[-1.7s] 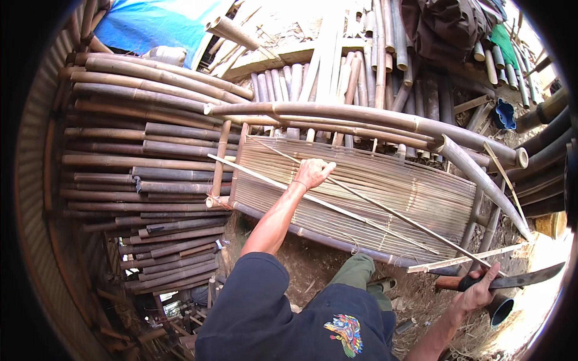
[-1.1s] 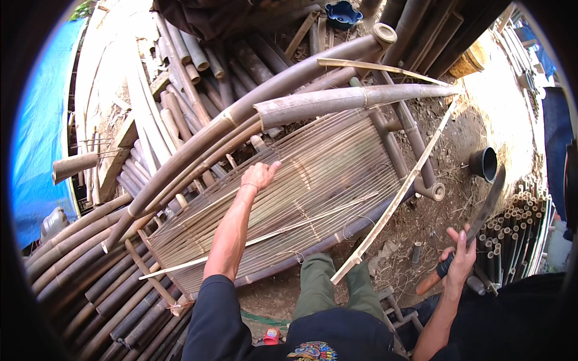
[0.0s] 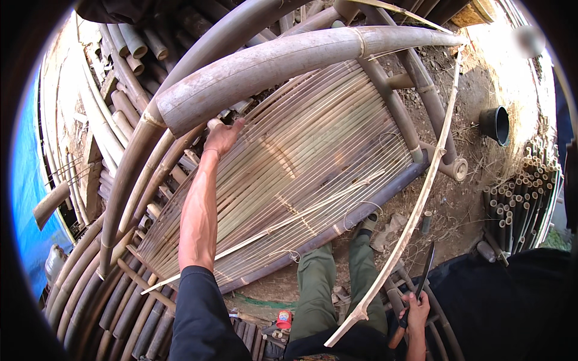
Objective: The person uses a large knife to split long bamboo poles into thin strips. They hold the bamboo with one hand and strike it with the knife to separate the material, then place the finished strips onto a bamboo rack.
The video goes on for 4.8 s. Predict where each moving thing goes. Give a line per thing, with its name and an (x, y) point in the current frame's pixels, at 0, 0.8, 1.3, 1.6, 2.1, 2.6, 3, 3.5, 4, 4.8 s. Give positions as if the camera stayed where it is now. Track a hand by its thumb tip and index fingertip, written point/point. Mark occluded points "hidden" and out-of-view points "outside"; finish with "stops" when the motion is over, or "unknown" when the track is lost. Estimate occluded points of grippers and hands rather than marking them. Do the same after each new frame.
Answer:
large knife with wooden handle: (418, 291) (403, 286) (401, 300) (398, 304) (402, 304) (414, 296) (403, 306) (377, 335) (388, 346) (404, 349)
long thin bamboo strip: (248, 116) (261, 107) hidden hidden hidden hidden hidden hidden hidden hidden
long thin bamboo strip: (271, 229) (271, 229) (271, 229) (271, 229) (271, 229) (271, 229) (267, 218) (416, 322) (434, 350) outside
thick grey-brown bamboo length: (325, 50) (325, 50) (408, 45) (411, 80) (437, 65) (487, 146) stops
wide pale split bamboo slat: (423, 199) (423, 199) (423, 199) (423, 199) (423, 199) (362, 149) (459, 116) stops
left hand: (243, 119)/(233, 135) (250, 116)/(241, 113) (169, 132)/(184, 119) (238, 143)/(244, 140) (369, 91)/(340, 88) (255, 250)/(246, 242) (274, 233)/(268, 226) outside unknown
right hand: (411, 294)/(417, 290) (392, 298)/(400, 293) (395, 300)/(400, 295) (394, 303)/(397, 299) (394, 308)/(396, 306) (412, 301)/(408, 298) (394, 312)/(395, 308) (376, 337)/(373, 329) (387, 348)/(386, 342) (402, 351)/(408, 344)

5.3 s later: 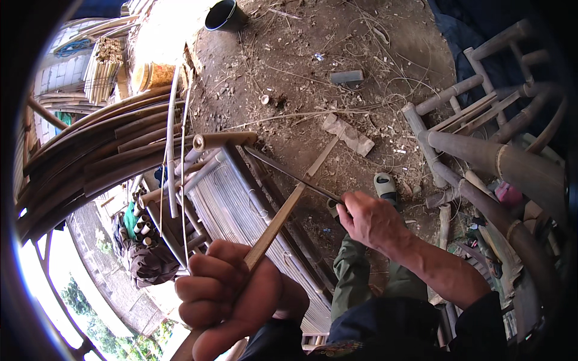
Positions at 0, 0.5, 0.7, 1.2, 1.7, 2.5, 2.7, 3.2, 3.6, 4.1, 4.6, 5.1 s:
large knife with wooden handle: (312, 187) (267, 215) (365, 160) (339, 150) (353, 142) (401, 160) (377, 156) (325, 238) (320, 243) (348, 181) (359, 168) (368, 148)
long thin bamboo strip: (266, 239) (275, 223) (276, 210) (300, 180) (300, 175) (317, 183) (328, 212) (325, 219) (324, 214) (324, 211) (328, 216) (330, 209)
left hand: (198, 359)/(225, 307) (196, 358)/(222, 305) (178, 354)/(208, 305) (249, 240)/(270, 218) (236, 221)/(261, 201) (289, 271)/(296, 285) (293, 296)/(298, 307) (300, 293)/(307, 304) (301, 289)/(308, 301) (301, 291)/(308, 303) (289, 304)/(294, 312) (290, 299)/(294, 305)
right hand: (335, 217)/(342, 210) (315, 222)/(324, 214) (363, 176)/(366, 180) (348, 164)/(353, 165) (362, 158)/(367, 160) (407, 185)/(414, 181) (384, 175)/(390, 171) (334, 238)/(349, 229) (333, 235)/(346, 227) (353, 196)/(367, 198) (365, 167)/(375, 167) (369, 156)/(380, 162)

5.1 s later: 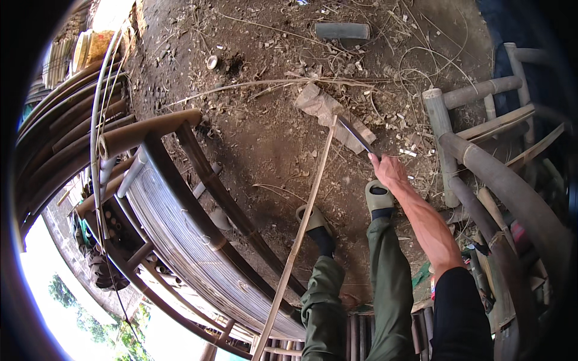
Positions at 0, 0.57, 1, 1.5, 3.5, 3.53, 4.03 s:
large knife with wooden handle: (363, 142) (400, 267) hidden hidden hidden hidden hidden
long thin bamboo strip: (299, 239) (262, 323) hidden hidden outside outside outside
right hand: (365, 156)/(379, 164) (415, 326)/(444, 288) unknown

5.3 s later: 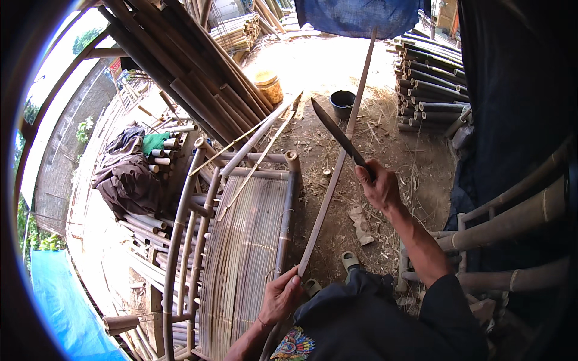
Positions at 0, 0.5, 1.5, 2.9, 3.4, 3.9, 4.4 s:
large knife with wooden handle: (346, 144) (347, 180) (441, 76) (362, 148) (401, 124) (407, 118) (358, 153)
long thin bamboo strip: (332, 185) (337, 188) (368, 215) (350, 199) (356, 209) (328, 203) (350, 186)
left hand: (298, 278)/(303, 265) (295, 289)/(301, 277) (270, 328)/(270, 339) (306, 287)/(307, 277) (280, 316)/(284, 310) (273, 302)/(275, 293) (317, 260)/(320, 249)
right hand: (357, 169)/(364, 174) (357, 178)/(369, 177) (449, 89)/(455, 103) (373, 171)/(387, 179) (411, 141)/(420, 150) (416, 142)/(422, 152) (366, 173)/(379, 179)

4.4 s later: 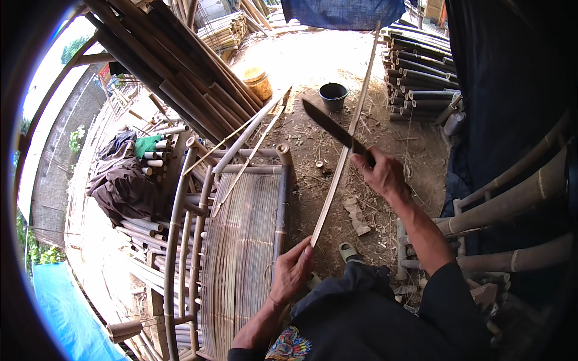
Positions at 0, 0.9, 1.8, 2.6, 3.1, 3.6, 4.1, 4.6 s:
large knife with wooden handle: (346, 139) (394, 98) (444, 110) (352, 158) (316, 184) (347, 154) (356, 122) (334, 163)
long thin bamboo strip: (340, 171) (354, 189) (303, 180) (299, 201) (300, 184) (317, 186) (328, 187) (326, 184)
left hand: (311, 248)/(314, 237) (281, 307)/(284, 295) (246, 299)/(248, 284) (316, 237)/(304, 216) (293, 238)/(297, 231) (298, 270)/(299, 259) (293, 279)/(296, 274) (298, 270)/(301, 259)
right hand: (355, 158)/(369, 164) (403, 120)/(410, 125) (445, 95)/(438, 115) (337, 155)/(337, 165) (321, 196)/(339, 188) (349, 162)/(363, 160) (365, 141)/(377, 147) (342, 179)/(358, 176)

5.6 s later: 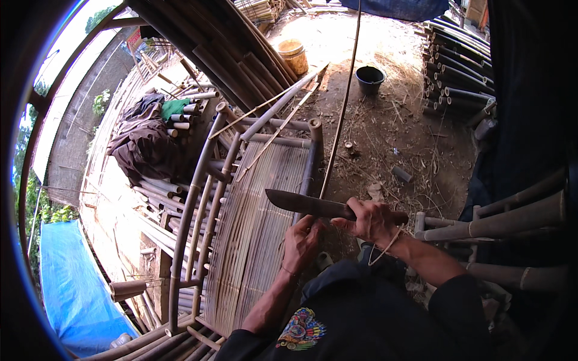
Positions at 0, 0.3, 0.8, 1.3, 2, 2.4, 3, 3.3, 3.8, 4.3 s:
large knife with wooden handle: (330, 209) (349, 170) (365, 160) (423, 98) (478, 76) (358, 176) (391, 123) (389, 117) (401, 103) (442, 106)
long thin bamboo strip: (328, 176) (334, 174) (350, 170) (369, 175) (350, 177) (341, 160) (362, 166) (362, 171) (365, 172) (384, 176)
left hand: (319, 220)/(322, 219) (319, 235)/(319, 223) (306, 259)/(307, 248) (295, 284)/(295, 276) (262, 289)/(262, 292) (320, 216)/(327, 208) (320, 251)/(327, 236) (315, 259)/(321, 245) (306, 276)/(311, 260) (294, 298)/(299, 289)
right hand: (334, 223)/(354, 210) (353, 181)/(373, 178) (371, 172)/(386, 163) (428, 112)/(438, 122) (479, 89)/(486, 105) (362, 191)/(378, 187) (401, 146)/(410, 156) (397, 140)/(406, 153) (411, 126)/(420, 133) (446, 105)/(435, 117)

